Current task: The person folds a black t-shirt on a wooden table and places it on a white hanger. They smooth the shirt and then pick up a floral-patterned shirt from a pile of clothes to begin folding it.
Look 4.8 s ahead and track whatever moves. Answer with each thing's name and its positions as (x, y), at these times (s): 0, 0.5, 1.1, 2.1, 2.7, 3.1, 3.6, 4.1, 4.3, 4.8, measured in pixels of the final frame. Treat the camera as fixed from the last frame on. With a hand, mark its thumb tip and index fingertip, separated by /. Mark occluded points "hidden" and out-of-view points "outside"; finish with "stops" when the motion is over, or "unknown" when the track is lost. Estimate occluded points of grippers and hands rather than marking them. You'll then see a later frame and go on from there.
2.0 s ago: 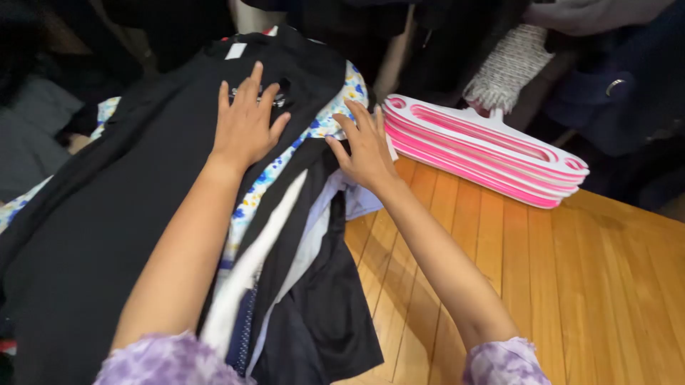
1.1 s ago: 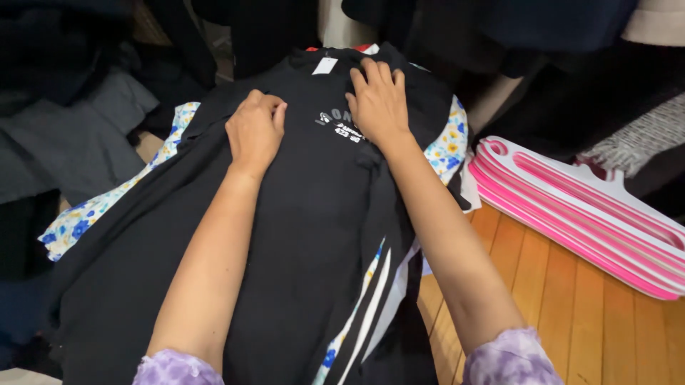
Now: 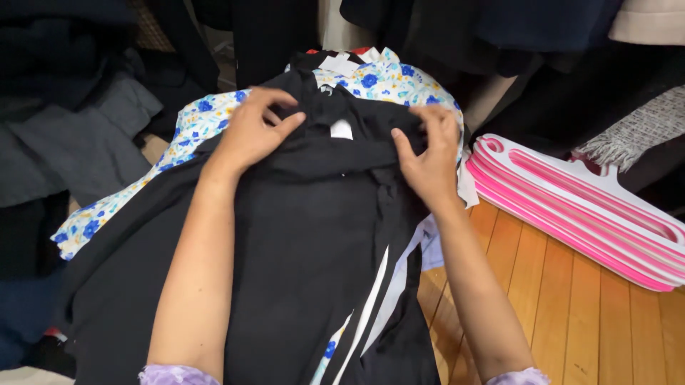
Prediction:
black t-shirt with white logo: (294, 225) (298, 221) (291, 249) (387, 298) (458, 335) (495, 349) (467, 326) (484, 346) (470, 335) (515, 330)
left hand: (300, 120)/(295, 102) (271, 99)/(263, 95) (278, 176)/(263, 165) (416, 183)/(427, 146) (492, 259)/(509, 228) (513, 269)/(513, 239) (455, 221)/(443, 230) (493, 294)/(460, 268) (486, 270)/(465, 259) (480, 239)/(454, 226)
right hand: (395, 129)/(410, 109) (434, 107)/(435, 116) (383, 178)/(400, 164) (594, 253)/(591, 241) (614, 313)/(610, 300) (643, 329)/(654, 324) (601, 334)/(600, 323) outside/(575, 350) (538, 379)/(538, 363) (629, 335)/(632, 328)

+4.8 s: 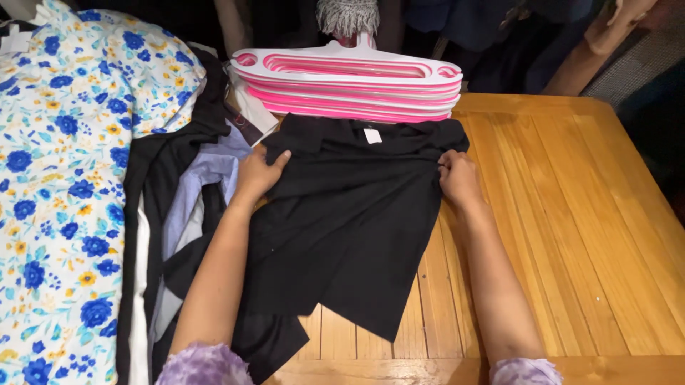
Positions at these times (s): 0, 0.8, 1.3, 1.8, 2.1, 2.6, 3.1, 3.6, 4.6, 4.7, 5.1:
black t-shirt with white logo: (348, 214) (356, 193) (358, 197) (358, 181) (354, 189) (353, 181) (354, 169) (348, 170) (346, 173) (345, 166) (354, 172)
left hand: (288, 154)/(269, 154) (295, 155)/(277, 144) (296, 203)/(279, 194) (241, 150)/(243, 149) (254, 168)/(241, 146) (319, 201)/(313, 175) (354, 227)/(350, 214) (349, 196)/(351, 196) (205, 158)/(220, 142) (196, 159)/(211, 131) (243, 204)/(233, 189)
right hand: (441, 168)/(441, 162) (456, 149)/(458, 140) (436, 201)/(433, 186) (487, 135)/(489, 136) (451, 153)/(469, 133) (391, 202)/(390, 196) (387, 205)/(389, 203) (360, 227)/(360, 206) (478, 156)/(468, 139) (499, 152)/(490, 136) (494, 187)/(477, 183)

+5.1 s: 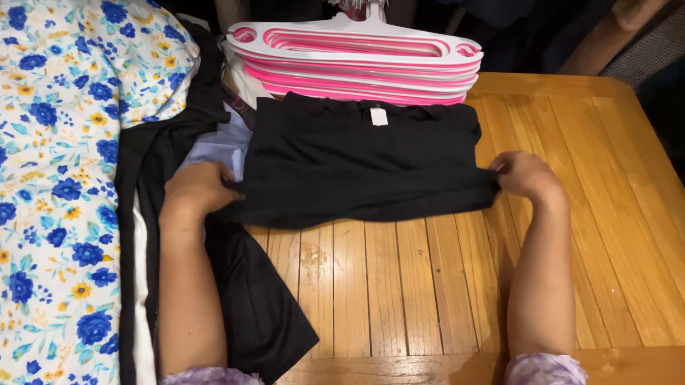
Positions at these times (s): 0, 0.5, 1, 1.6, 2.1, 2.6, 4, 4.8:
black t-shirt with white logo: (362, 163) (360, 167) (361, 166) (357, 171) (372, 187) (371, 192) (364, 215) (362, 212)
left hand: (243, 198)/(232, 181) (318, 194)/(319, 183) (330, 194)/(321, 154) (253, 165)/(252, 149) (369, 228)/(355, 159) (332, 189)/(337, 160) (346, 218)/(361, 201) (285, 164)/(294, 150)
right hand: (510, 178)/(492, 173) (395, 195)/(397, 172) (404, 187)/(405, 160) (426, 196)/(432, 174) (427, 183)/(406, 166) (428, 185)/(423, 166) (396, 224)/(380, 179) (437, 189)/(437, 173)

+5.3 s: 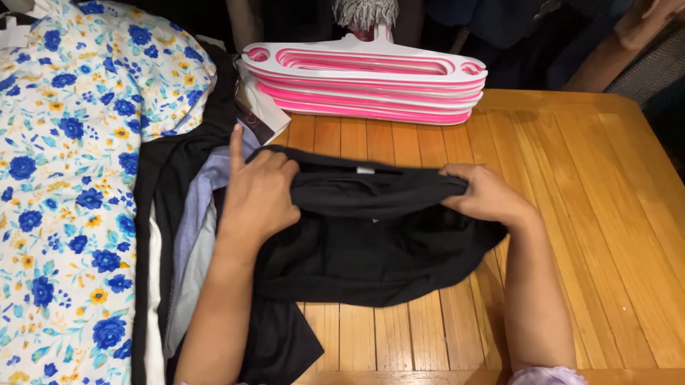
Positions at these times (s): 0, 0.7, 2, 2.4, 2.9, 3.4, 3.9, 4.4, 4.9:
black t-shirt with white logo: (369, 227) (363, 218) (355, 214) (361, 224) (357, 225) (355, 214) (372, 205) (370, 198) (368, 201)
white plastic hanger: (366, 53) (366, 53) (369, 72) (351, 176) (351, 203) (365, 250) (395, 187) (428, 173) (449, 178)
left hand: (289, 204)/(291, 174) (298, 185)/(310, 160) (300, 180)/(310, 156) (304, 180)/(312, 157) (323, 190)/(318, 165) (322, 170)/(328, 153) (299, 165)/(319, 140) (281, 165)/(296, 142) (340, 242)/(345, 229)
right hand: (445, 203)/(434, 184) (428, 186)/(426, 166) (412, 100)/(403, 93) (410, 199)/(392, 189) (393, 195)/(385, 174) (399, 230)/(383, 212) (434, 187)/(433, 169) (463, 175)/(467, 158) (464, 174)/(465, 158)

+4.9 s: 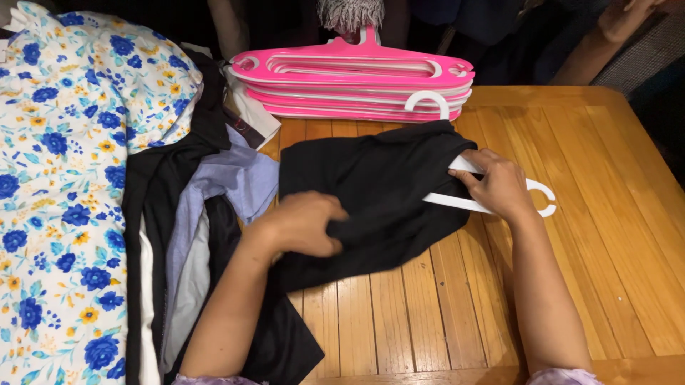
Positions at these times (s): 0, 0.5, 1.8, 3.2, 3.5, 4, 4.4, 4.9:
black t-shirt with white logo: (364, 203) (367, 221) (364, 212) (367, 212) (364, 214) (362, 235) (371, 240) (374, 231)
white plastic hanger: (444, 176) (443, 179) (351, 139) (340, 115) (333, 123) (363, 157) (387, 172) (400, 140)
left hand: (338, 245)/(342, 232) (338, 177)/(329, 171) (294, 163)/(273, 170) (283, 147)/(260, 157) (274, 143)/(252, 154) (297, 162)/(281, 161) (301, 145)/(303, 144) (306, 144)/(290, 106)
right hand: (458, 171)/(459, 156) (446, 183)/(450, 166) (464, 214)/(446, 182) (454, 177)/(459, 180) (447, 246)/(445, 244) (446, 164)/(459, 141) (423, 191)/(427, 174) (442, 169)/(451, 151)

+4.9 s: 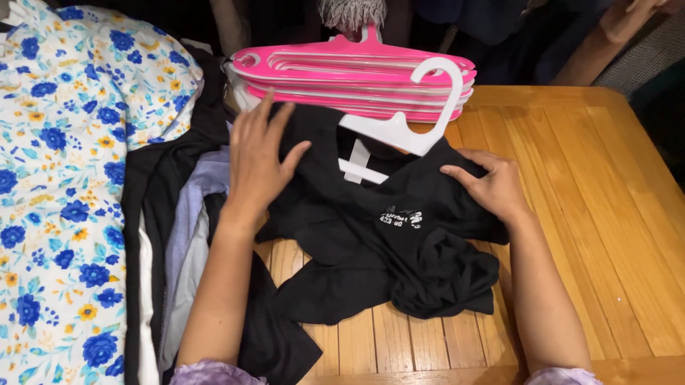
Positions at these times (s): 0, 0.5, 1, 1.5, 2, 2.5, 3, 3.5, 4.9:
black t-shirt with white logo: (375, 230) (371, 238) (389, 206) (384, 235) (384, 237) (389, 212) (382, 234) (379, 214) (371, 228)
white plastic hanger: (401, 139) (386, 185) (452, 113) (405, 166) (396, 171) (351, 115) (382, 158) (412, 118) (382, 136)
left hand: (307, 142)/(292, 104) (293, 144)/(297, 144) (305, 180)/(306, 179) (313, 154)/(296, 132) (336, 170)/(330, 158) (278, 137)/(268, 140) (314, 156)/(305, 152) (268, 121)/(246, 99) (332, 192)/(332, 179)
right hand: (443, 169)/(452, 151) (430, 195)/(432, 175) (478, 151)/(488, 142) (449, 181)/(453, 161) (432, 184)/(434, 163) (532, 142)/(555, 170) (459, 162)/(459, 159) (484, 146)/(484, 135) (386, 182)/(387, 170)

